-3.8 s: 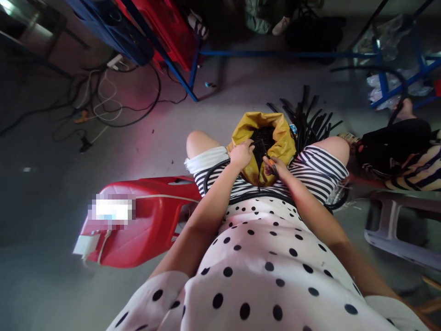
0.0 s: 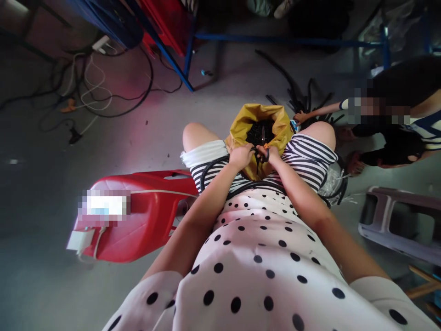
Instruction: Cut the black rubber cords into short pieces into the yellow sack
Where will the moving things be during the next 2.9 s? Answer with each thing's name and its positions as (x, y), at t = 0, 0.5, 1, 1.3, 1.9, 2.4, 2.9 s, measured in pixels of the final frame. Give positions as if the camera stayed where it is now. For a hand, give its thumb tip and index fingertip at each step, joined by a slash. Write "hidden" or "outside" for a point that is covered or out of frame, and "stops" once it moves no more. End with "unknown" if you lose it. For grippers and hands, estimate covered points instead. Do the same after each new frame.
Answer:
orange-handled scissors: hidden (272, 145) (262, 154) stops
left hand: (253, 151)/(252, 148) (254, 151)/(253, 150) (240, 139)/(239, 135) (241, 140)/(240, 137) stops

